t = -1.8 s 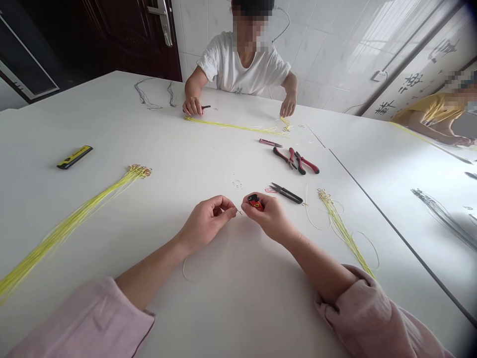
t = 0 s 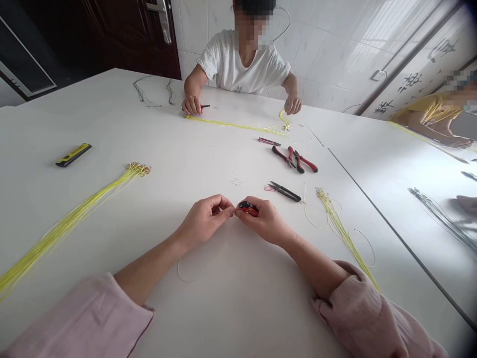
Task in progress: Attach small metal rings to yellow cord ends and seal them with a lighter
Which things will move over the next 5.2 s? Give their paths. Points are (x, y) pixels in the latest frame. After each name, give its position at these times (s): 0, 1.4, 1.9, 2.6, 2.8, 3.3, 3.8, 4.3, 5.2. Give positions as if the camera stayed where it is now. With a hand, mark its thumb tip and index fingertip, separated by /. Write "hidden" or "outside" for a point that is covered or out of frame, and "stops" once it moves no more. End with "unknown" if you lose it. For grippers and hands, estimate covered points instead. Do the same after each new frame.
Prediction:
black and red lighter: (248, 208) (255, 196) (256, 201) (255, 201) (255, 202) (249, 218) (252, 215) (256, 204) (258, 202)
thin yellow cord: (179, 263) (187, 259) (187, 258) (188, 260) (192, 256) (193, 256) (193, 256) (189, 261) (188, 260)
left hand: (235, 208)/(233, 214) (233, 203)/(233, 211) (238, 212)/(236, 220) (232, 202)/(232, 205) (231, 201)/(232, 204) (237, 206)/(236, 203) (230, 207)/(231, 204) (232, 208)/(234, 208) (233, 206)/(233, 208)
right hand: (239, 211)/(242, 218) (249, 197)/(247, 207) (242, 202)/(241, 209) (241, 202)/(244, 212) (244, 204)/(242, 207) (248, 213)/(240, 214) (247, 211)/(241, 213) (240, 206)/(241, 212) (244, 202)/(242, 209)

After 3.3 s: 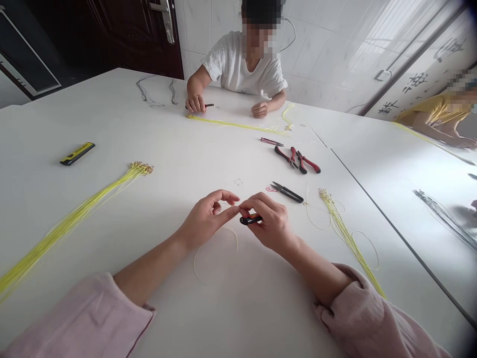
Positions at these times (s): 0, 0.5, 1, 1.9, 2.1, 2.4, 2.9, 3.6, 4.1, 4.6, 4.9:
black and red lighter: (251, 219) (254, 216) (258, 205) (260, 202) (258, 203) (254, 206) (258, 205) stops
left hand: (240, 206)/(238, 203) (233, 207)/(233, 205) (234, 209)/(236, 208) (235, 206)/(235, 209) (235, 204)/(234, 205) (233, 200)/(232, 203) (237, 205)/(235, 208) (237, 208)/(233, 212) (236, 204)/(234, 210) (239, 208)/(236, 212) (238, 205)/(241, 209)
right hand: (250, 213)/(242, 215) (250, 212)/(243, 213) (242, 206)/(243, 212) (246, 202)/(245, 209) (244, 204)/(241, 207) (238, 211)/(238, 212) (243, 204)/(243, 211) (247, 201)/(245, 206) (244, 204)/(242, 209) (243, 207)/(244, 213) (246, 205)/(249, 212)

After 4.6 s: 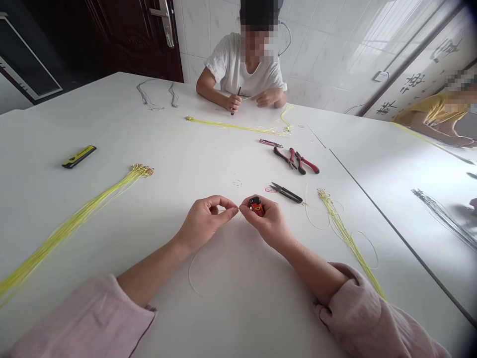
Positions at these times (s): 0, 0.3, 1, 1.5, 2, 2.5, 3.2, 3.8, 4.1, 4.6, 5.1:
thin yellow cord: (191, 263) (191, 263) (190, 265) (191, 267) (193, 272) (195, 283) (194, 282) (195, 281) (194, 281) (195, 275) (194, 275)
left hand: (238, 208)/(235, 212) (238, 206)/(240, 209) (238, 207)/(239, 209) (231, 201)/(227, 206) (236, 201)/(238, 207) (242, 205)/(246, 212) (242, 206)/(241, 218) (242, 206)/(240, 218) (243, 205)/(242, 217) (237, 204)/(231, 217) (238, 206)/(230, 218)
right hand: (242, 207)/(244, 213) (246, 206)/(249, 213) (244, 208)/(245, 214) (247, 202)/(251, 210) (256, 192)/(251, 218) (255, 199)/(258, 219) (255, 200)/(259, 221) (255, 200)/(258, 221) (255, 201)/(257, 222) (247, 202)/(244, 204) (248, 200)/(250, 207)

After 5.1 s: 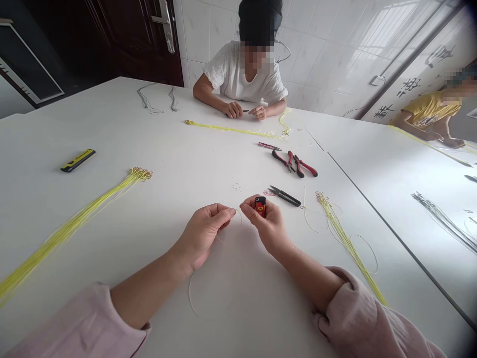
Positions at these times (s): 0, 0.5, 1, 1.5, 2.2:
black and red lighter: (260, 207) (261, 204) (251, 210) (255, 205) (246, 218)
thin yellow cord: (191, 280) (191, 280) (192, 273) (198, 268) (196, 272)
right hand: (246, 204)/(248, 211) (247, 203)/(244, 204) (236, 210)/(239, 217) (241, 206)/(244, 216) (247, 216)/(236, 215)

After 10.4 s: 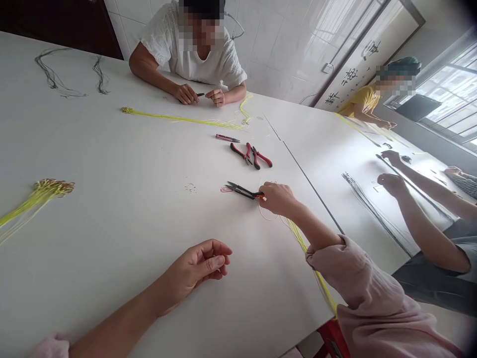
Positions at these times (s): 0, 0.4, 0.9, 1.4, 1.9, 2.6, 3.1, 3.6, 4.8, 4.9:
black and red lighter: (262, 197) (305, 128) (433, 32) (306, 238) (309, 227) (209, 243) (207, 247) stops
thin yellow cord: (261, 211) (260, 201) (229, 209) (137, 231) (132, 331) (186, 303) (183, 308) (180, 304) (183, 298) (183, 297)
left hand: (225, 257)/(231, 258) (223, 255)/(230, 258) (218, 237)/(247, 260) (144, 230)/(149, 226) (119, 225)/(140, 226) (179, 252)/(197, 260) (177, 253)/(179, 272) (173, 253)/(180, 263) (181, 259)/(187, 255) (180, 258)/(184, 260)
right hand: (261, 200)/(263, 203) (300, 139)/(302, 140) (283, 180)/(289, 184) (286, 237)/(292, 245) (283, 232)/(295, 238) (192, 251)/(194, 252) (187, 254)/(191, 257) (188, 257)/(193, 261) (194, 259)/(193, 260) (195, 258)/(193, 259)

